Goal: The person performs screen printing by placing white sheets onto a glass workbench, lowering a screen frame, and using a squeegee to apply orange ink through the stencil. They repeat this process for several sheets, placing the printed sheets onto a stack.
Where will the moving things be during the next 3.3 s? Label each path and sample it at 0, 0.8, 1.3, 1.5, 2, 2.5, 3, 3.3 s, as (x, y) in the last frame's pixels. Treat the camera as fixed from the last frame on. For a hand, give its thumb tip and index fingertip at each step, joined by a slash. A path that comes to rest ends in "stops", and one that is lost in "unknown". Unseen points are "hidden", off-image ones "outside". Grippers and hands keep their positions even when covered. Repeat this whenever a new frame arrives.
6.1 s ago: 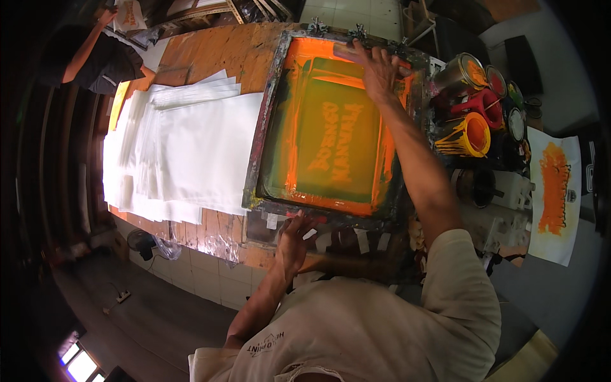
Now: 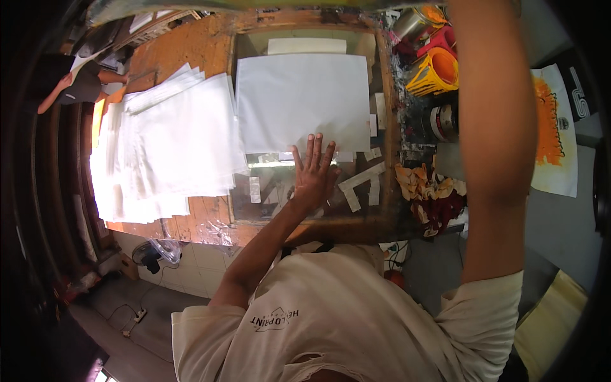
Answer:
screen printing frame: (286, 4) (300, 93) (301, 88) (297, 91) (294, 91) (286, 63) outside outside
wooden squeegee: hidden (307, 156) (304, 52) (302, 42) (302, 107) (278, 59) hidden hidden
white sheet: (303, 103) hidden hidden hidden hidden (287, 142) (306, 98) (156, 124)
left hand: (338, 169)/(332, 142) (269, 178)/(286, 178) (270, 177)/(283, 180) (272, 182)/(283, 181) (275, 180)/(282, 180) (225, 129)/(244, 129) (245, 107)/(239, 112) (134, 136)/(125, 141)
right hand: outside (308, 157)/(287, 136) (305, 54)/(285, 33) (302, 46)/(283, 24) (308, 113)/(277, 93) (259, 68)/(265, 25) unknown

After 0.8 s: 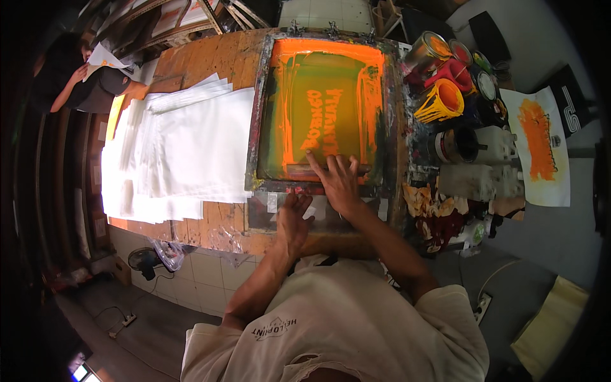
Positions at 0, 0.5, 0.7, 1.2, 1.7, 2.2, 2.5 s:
screen printing frame: (325, 113) (325, 108) (321, 111) (321, 109) (331, 81) (337, 8) outside
wooden squeegee: (327, 171) (330, 76) (328, 67) (327, 125) (333, 76) hidden hidden
white sheet: hidden hidden hidden hidden (332, 145) (331, 117) (187, 121)
left hand: (288, 189)/(303, 192) (290, 188)/(300, 193) (291, 193)/(300, 194) (296, 190)/(300, 192) (263, 133)/(281, 135) (270, 120)/(263, 124) (158, 131)/(147, 133)
right hand: (327, 173)/(311, 150) (330, 77)/(315, 56) (327, 70)/(313, 47) (331, 132)/(306, 109) (317, 80)/(325, 46) outside outside

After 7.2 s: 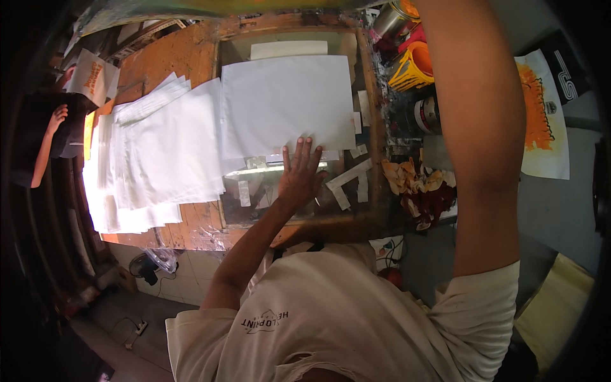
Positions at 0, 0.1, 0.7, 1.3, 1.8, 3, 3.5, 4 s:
screen printing frame: hidden outside (287, 95) (290, 92) (284, 91) (199, 19) outside outside
wooden squeegee: hidden hidden (296, 139) (290, 84) (315, 23) outside hidden hidden
white sheet: (288, 107) (291, 105) hidden hidden hidden (285, 107) (184, 120) (134, 132)
white sheet: (177, 148) (177, 148) (177, 148) (177, 148) (177, 148) (177, 148) (177, 148) (195, 149)
left hand: (326, 176)/(319, 148) (327, 174)/(321, 146) (254, 177)/(274, 175) (257, 179)/(275, 180) (260, 184)/(271, 191) (225, 116)/(215, 124) (127, 139)/(117, 142) (236, 143)/(230, 142)

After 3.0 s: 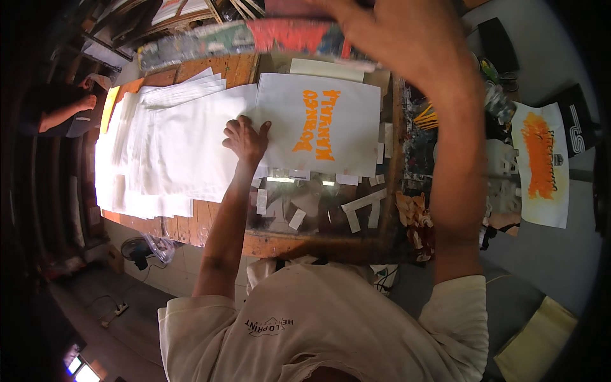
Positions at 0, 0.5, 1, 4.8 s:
screen printing frame: (286, 29) (342, 0) (336, 24) hidden
white sheet: (318, 124) (215, 115) (164, 114) (164, 114)
white sheet: (200, 143) (200, 143) (219, 146) (322, 127)
left hand: (258, 120)/(247, 125) (154, 119)/(143, 119) (265, 150)/(260, 147) (347, 192)/(343, 166)
right hand: outside/(357, 14) outside outside unknown

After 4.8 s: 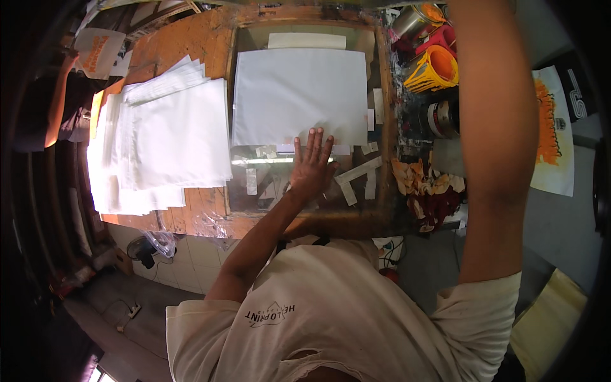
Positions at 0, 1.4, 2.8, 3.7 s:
screen printing frame: hidden (300, 82) outside outside
white sheet: (300, 98) hidden (288, 89) (81, 127)
left hand: (337, 164)/(330, 137) (265, 171)/(277, 176) (256, 98)/(246, 98) (227, 155)/(218, 156)

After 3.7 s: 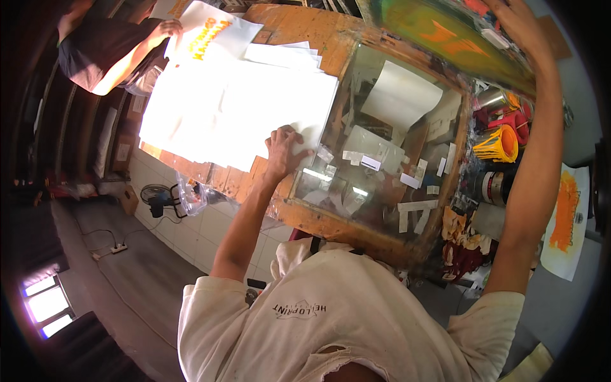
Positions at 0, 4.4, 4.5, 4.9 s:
screen printing frame: (449, 40) (447, 84) (438, 99) (401, 116)
wooden squeegee: hidden (442, 57) (431, 81) (392, 158)
white sheet: (279, 110) (401, 130) (401, 130) hidden
left hand: (307, 146)/(298, 143) (397, 170)/(392, 142) (380, 165)/(378, 135) (343, 169)/(355, 177)
right hand: outside (437, 40)/(447, 40) (422, 83)/(434, 63) (386, 162)/(385, 137)

